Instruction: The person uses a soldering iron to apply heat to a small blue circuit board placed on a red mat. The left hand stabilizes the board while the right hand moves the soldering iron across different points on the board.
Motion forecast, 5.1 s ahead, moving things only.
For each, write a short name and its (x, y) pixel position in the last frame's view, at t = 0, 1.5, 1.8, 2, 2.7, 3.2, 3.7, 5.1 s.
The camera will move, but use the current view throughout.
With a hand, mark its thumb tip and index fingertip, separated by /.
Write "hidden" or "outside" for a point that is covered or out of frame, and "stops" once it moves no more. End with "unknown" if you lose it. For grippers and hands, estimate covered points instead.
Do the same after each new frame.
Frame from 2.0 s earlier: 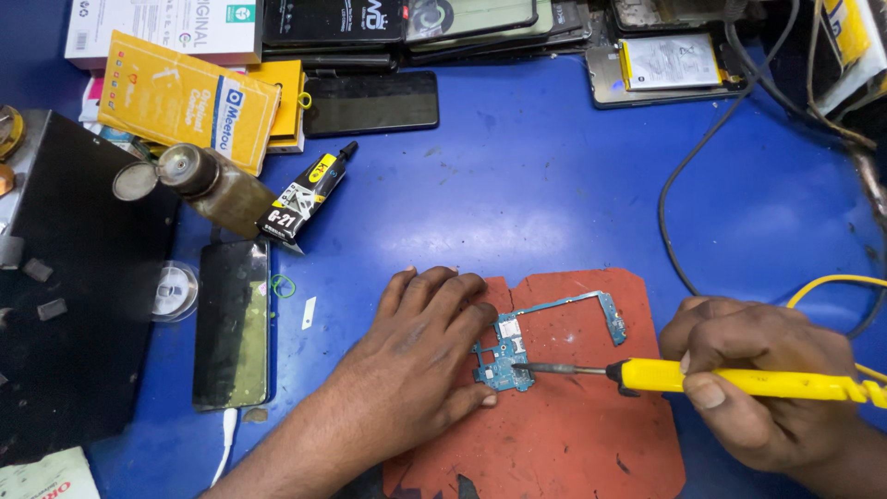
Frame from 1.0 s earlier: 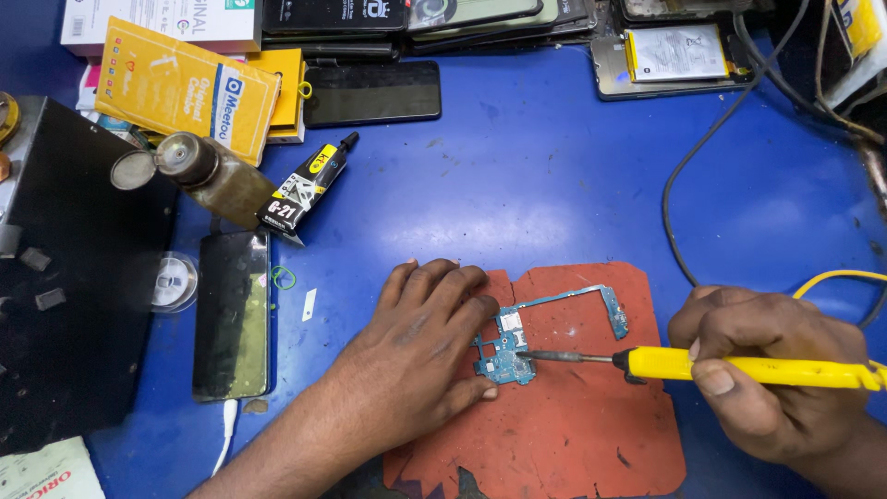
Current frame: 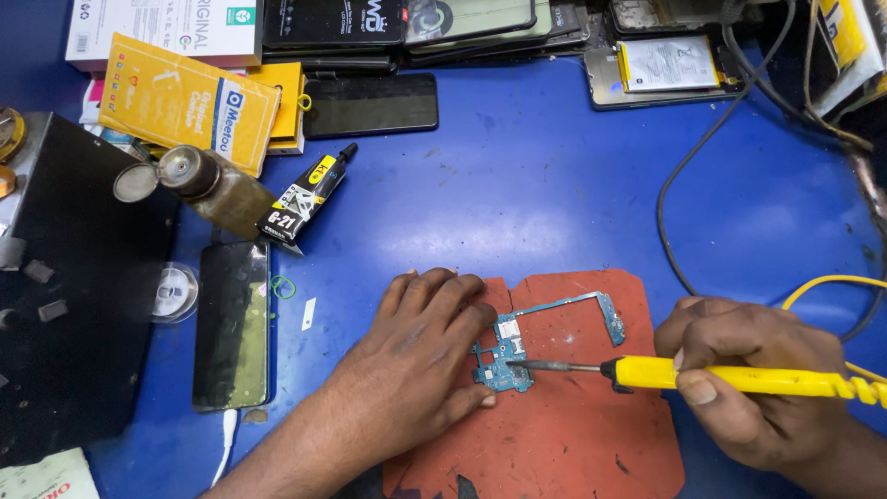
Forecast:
right hand: (692, 368)/(694, 355) (688, 366)/(692, 355) (686, 365)/(688, 353) (681, 367)/(683, 355) (687, 369)/(687, 358) (696, 370)/(693, 359) (700, 373)/(695, 359) (710, 371)/(716, 375)

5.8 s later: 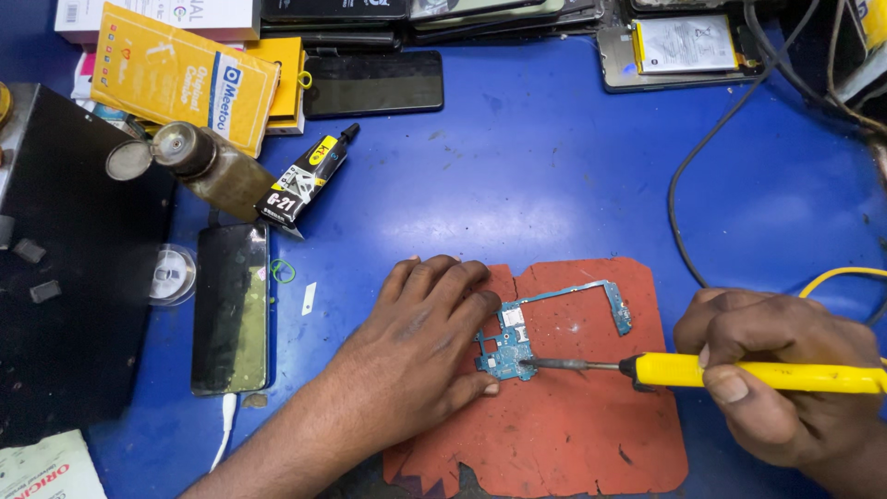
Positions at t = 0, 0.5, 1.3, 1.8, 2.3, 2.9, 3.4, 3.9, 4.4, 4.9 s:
yellow soldering iron: (687, 370) (689, 371) (697, 371) (693, 372) (688, 369) (688, 368) (691, 361) (683, 352) (686, 350) (692, 350)
left hand: (495, 393)/(493, 304) (496, 393)/(496, 305) (496, 393)/(495, 303) (495, 393)/(494, 304) (492, 390)/(493, 305) (493, 390)/(491, 303) (490, 383)/(483, 300) (488, 376)/(480, 293) (494, 374)/(483, 288) (495, 376)/(486, 287)
right hand: (715, 362)/(718, 349) (715, 361)/(717, 348) (725, 363)/(726, 355) (724, 363)/(724, 354) (717, 360)/(714, 349) (720, 359)/(720, 348) (716, 351)/(714, 338) (706, 344)/(705, 332) (707, 339)/(710, 328) (717, 339)/(716, 332)

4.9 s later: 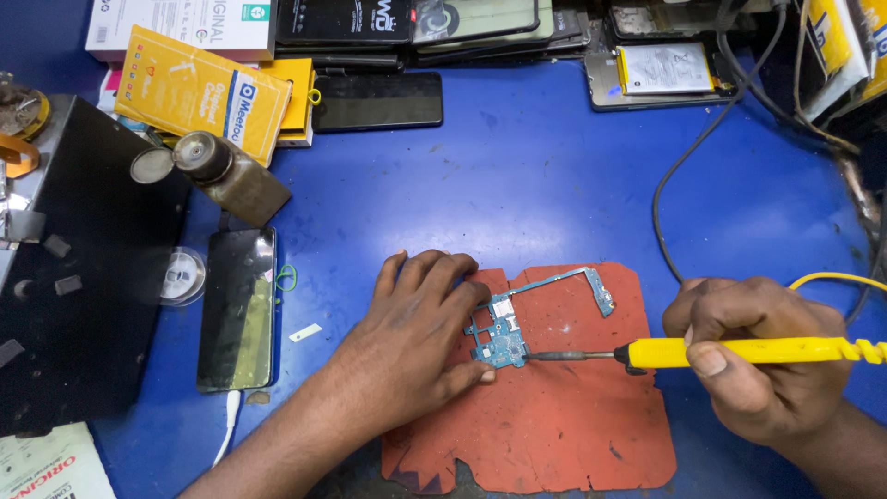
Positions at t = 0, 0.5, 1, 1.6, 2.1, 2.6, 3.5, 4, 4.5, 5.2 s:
right hand: (701, 341)/(701, 334) (693, 344)/(693, 335) (691, 350)/(692, 340) (699, 347)/(701, 339) (696, 350)/(699, 342) (689, 354)/(690, 343) (704, 354)/(704, 343) (702, 343)/(707, 337) (697, 341)/(699, 334) (695, 345)/(699, 333)

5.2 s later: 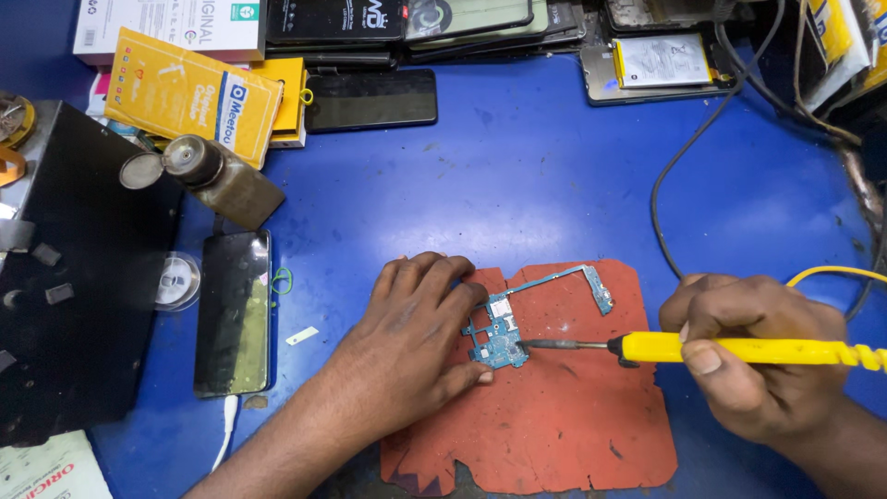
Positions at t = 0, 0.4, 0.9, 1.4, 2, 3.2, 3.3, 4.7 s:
right hand: (696, 341)/(699, 329) (700, 336)/(705, 327) (694, 331)/(701, 324) (690, 333)/(696, 324) (694, 332)/(701, 325) (686, 333)/(693, 327) (682, 335)/(689, 327) (676, 333)/(686, 323)

